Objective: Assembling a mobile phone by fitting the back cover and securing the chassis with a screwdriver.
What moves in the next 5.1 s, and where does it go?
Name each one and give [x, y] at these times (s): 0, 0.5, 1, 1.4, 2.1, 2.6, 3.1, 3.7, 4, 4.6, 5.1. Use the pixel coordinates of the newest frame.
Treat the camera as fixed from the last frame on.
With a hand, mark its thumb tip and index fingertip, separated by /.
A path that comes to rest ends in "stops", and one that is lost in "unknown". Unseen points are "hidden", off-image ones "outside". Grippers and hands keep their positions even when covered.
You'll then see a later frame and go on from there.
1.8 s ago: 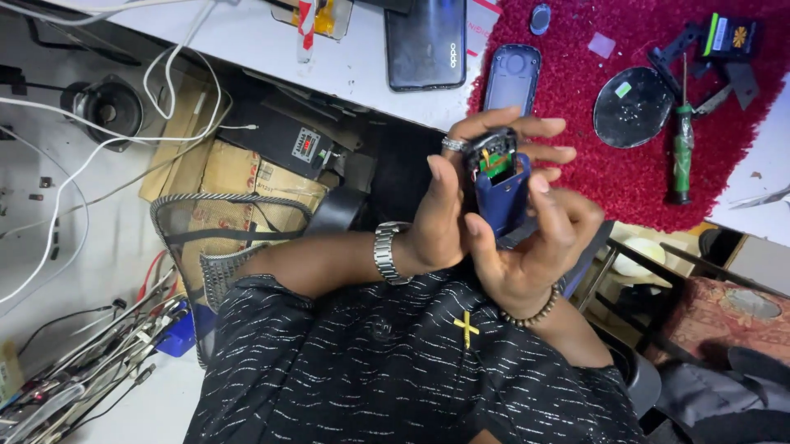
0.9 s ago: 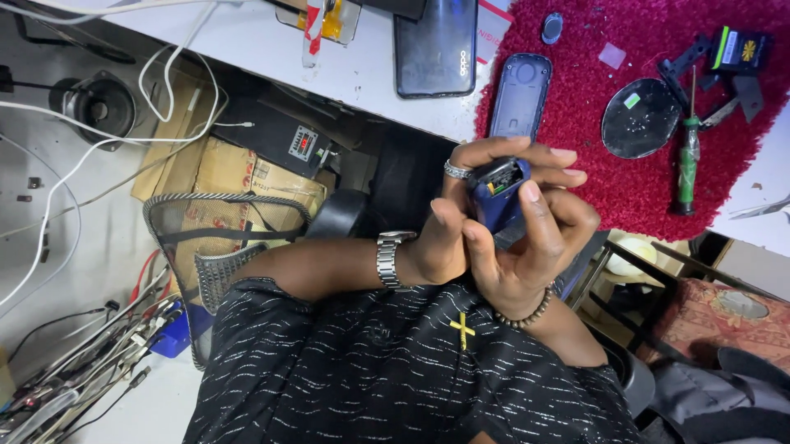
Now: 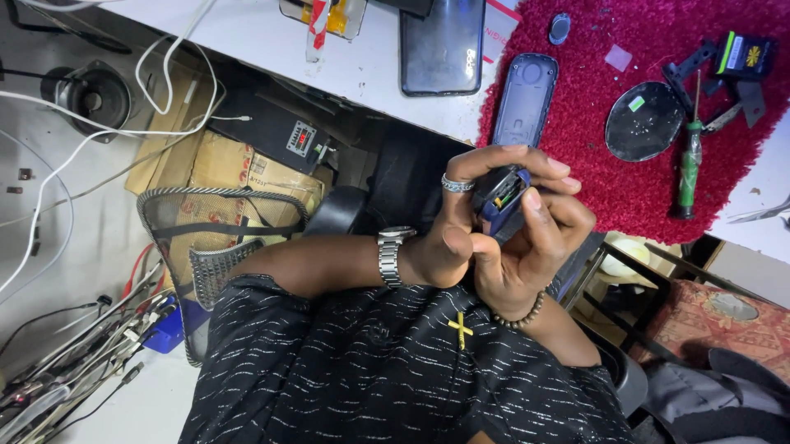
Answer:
black flip phone body: [497, 192] [493, 176] [485, 152] [440, 127] [469, 151] [473, 150] [498, 167] [511, 148] [503, 139] [504, 171] [501, 179]
notched blue battery cover: [509, 212] [574, 214] [728, 124] [726, 108] stops
rounded blue phone cover with logo: [526, 101] [526, 101] [526, 101] [526, 101] [581, 135] [580, 174] [621, 187] [511, 194] [498, 179] [507, 195] [505, 200]
left hand: [450, 248]/[522, 156] [442, 170]/[517, 118] [439, 123]/[512, 90] [382, 114]/[445, 56] [425, 127]/[491, 85] [426, 116]/[497, 82] [461, 121]/[533, 111] [479, 148]/[535, 127] [469, 148]/[533, 121] [467, 201]/[543, 140] [467, 212]/[538, 149]
right hand: [481, 245]/[530, 202] [535, 248]/[624, 201] [694, 127]/[768, 119] [484, 157]/[544, 115] [585, 180]/[605, 156] [624, 189]/[641, 168] [656, 184]/[694, 162] [523, 181]/[556, 156] [501, 183]/[531, 146] [488, 213]/[528, 184] [491, 217]/[525, 191]

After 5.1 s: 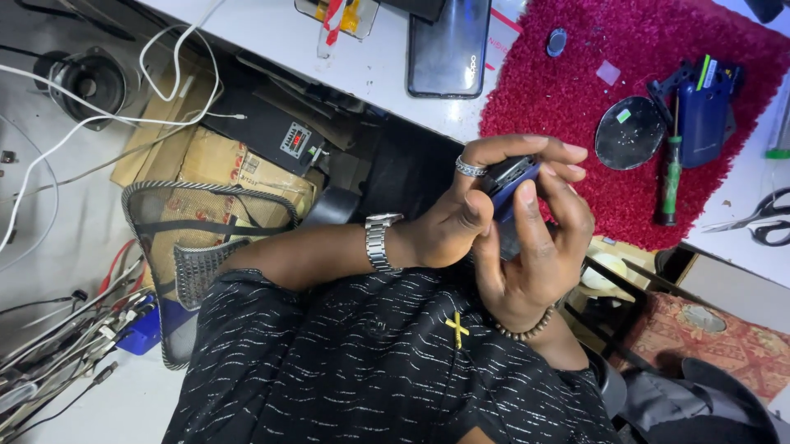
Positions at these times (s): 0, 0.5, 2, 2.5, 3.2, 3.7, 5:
black flip phone body: [505, 176] [502, 185] [489, 228] [485, 210] [483, 177] [549, 186] [536, 244]
rounded blue phone cover with logo: [511, 195] [509, 200] [502, 233] [495, 215] [480, 181] [546, 193] [536, 251]
left hand: [474, 204]/[542, 149] [472, 215]/[538, 158] [469, 260]/[521, 203] [462, 243]/[516, 179] [461, 156]/[509, 121] [534, 213]/[551, 151] [532, 251]/[532, 230]
right hand: [492, 216]/[527, 190] [487, 225]/[523, 197] [477, 250]/[522, 230] [511, 218]/[530, 196] [482, 225]/[495, 201] [575, 217]/[576, 190] [548, 250]/[547, 237]

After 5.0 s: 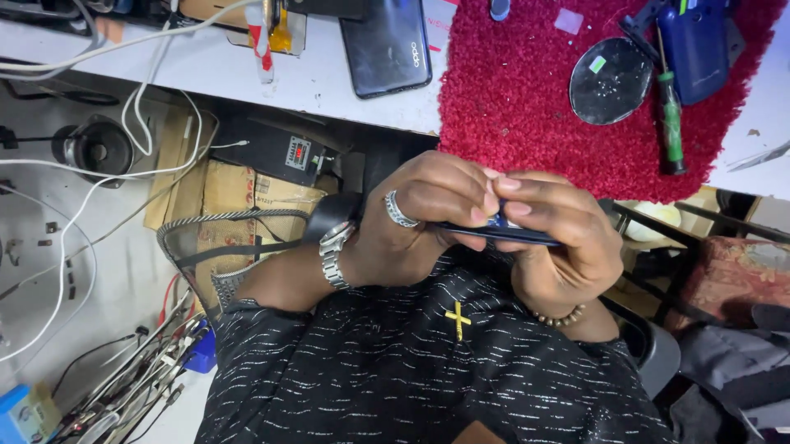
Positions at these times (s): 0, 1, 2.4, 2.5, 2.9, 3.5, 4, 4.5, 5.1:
black flip phone body: [496, 228] [492, 204] [508, 222] [486, 189] [482, 175] [516, 189] [514, 187] [579, 182] [547, 150]
rounded blue phone cover with logo: [496, 236] [492, 211] [504, 235] [487, 182] [482, 170] [519, 176] [517, 177] [586, 171] [551, 141]
left hand: [489, 238]/[481, 217] [484, 215]/[476, 192] [478, 236]/[474, 214] [458, 185]/[455, 157] [463, 147]/[453, 142] [494, 193]/[500, 152] [496, 193]/[502, 158] [564, 176]/[581, 146] [556, 151]/[567, 127]
right hand: [514, 232]/[514, 217] [503, 215]/[508, 191] [517, 241]/[542, 203] [494, 213]/[554, 182] [482, 219]/[534, 140] [564, 213]/[555, 158] [528, 194]/[549, 168] [592, 189]/[606, 160] [569, 157]/[583, 134]

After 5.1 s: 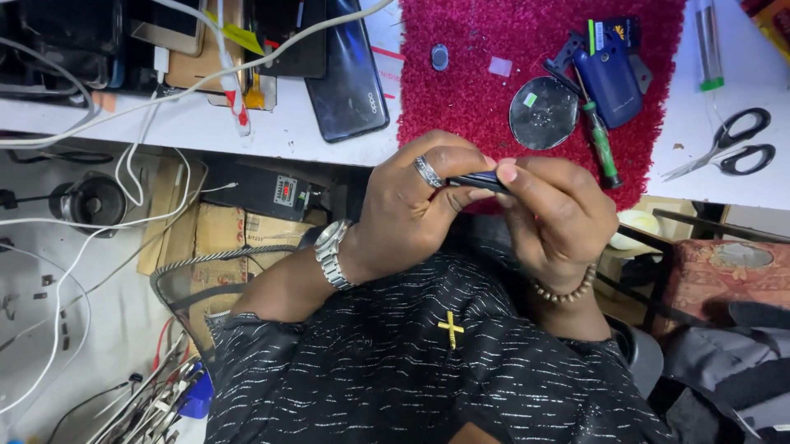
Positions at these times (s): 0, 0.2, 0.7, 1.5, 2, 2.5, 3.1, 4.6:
black flip phone body: [481, 184] [480, 186] [493, 159] [480, 171] [481, 171] [481, 183] [470, 166] [479, 178]
rounded blue phone cover with logo: [484, 176] [482, 180] [499, 152] [485, 178] [486, 176] [494, 186] [481, 164] [490, 179]
left hand: [486, 185]/[492, 165] [487, 190]/[492, 170] [494, 188]/[473, 89] [457, 201]/[490, 135] [447, 195]/[484, 120] [469, 225]/[496, 144] [470, 187]/[463, 113] [482, 218]/[476, 139]
right hand: [504, 188]/[509, 169] [504, 191]/[510, 172] [522, 186]/[540, 170] [491, 211]/[509, 182] [492, 214]/[519, 188] [498, 225]/[511, 202] [482, 221]/[500, 167] [495, 226]/[499, 191]

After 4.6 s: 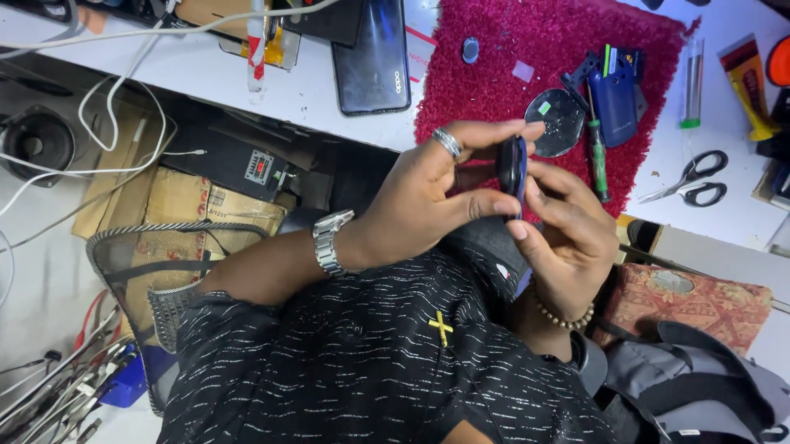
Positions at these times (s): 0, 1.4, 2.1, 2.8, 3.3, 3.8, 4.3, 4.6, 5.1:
black flip phone body: [510, 170] [528, 222] [543, 231] [534, 210] [523, 200] [524, 207] [521, 216] [525, 217] [522, 224]
rounded blue phone cover with logo: [521, 173] [555, 196] [546, 219] [541, 194] [532, 183] [536, 186] [529, 202] [532, 202] [532, 210]
left hand: [513, 209]/[520, 130] [520, 205]/[528, 192] [519, 235]/[520, 219] [499, 211]/[507, 200] [509, 229]/[504, 209] [514, 233]/[503, 214] [513, 227]/[512, 204] [513, 228]/[509, 203] [512, 233]/[508, 213]
right hand: [512, 221]/[523, 187] [574, 217]/[576, 197] [563, 222]/[551, 215] [530, 215]/[532, 220] [519, 206]/[518, 206] [556, 205]/[544, 193] [547, 223]/[533, 209] [546, 221]/[537, 208] [552, 221]/[527, 210]

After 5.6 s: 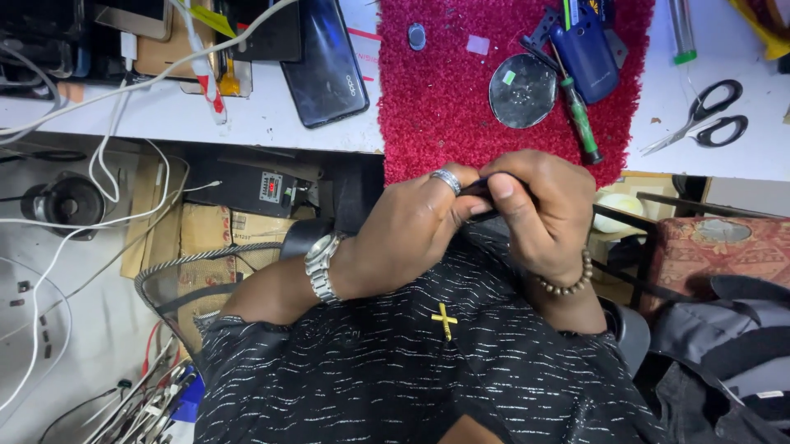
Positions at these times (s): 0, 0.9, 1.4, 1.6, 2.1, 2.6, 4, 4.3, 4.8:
black flip phone body: [481, 195] [450, 188] [443, 196] [442, 196] [450, 195] [460, 211] [458, 204] [456, 203] [462, 190]
rounded blue phone cover with logo: [478, 185] hidden hidden hidden hidden hidden [458, 199] [456, 200] [460, 182]
left hand: [482, 201]/[486, 185] [461, 168]/[477, 130] [463, 174]/[474, 156] [461, 164]/[482, 144] [459, 178]/[467, 152] [475, 205]/[471, 183] [465, 216]/[451, 149] [465, 208]/[455, 152] [456, 214]/[436, 148]
right hand: [501, 178]/[483, 172] [466, 186]/[485, 215] [463, 190]/[485, 225] [460, 183]/[480, 217] [488, 182]/[510, 187] [500, 196]/[521, 212] [448, 204]/[455, 194] [451, 203]/[454, 199] [451, 193]/[467, 177]

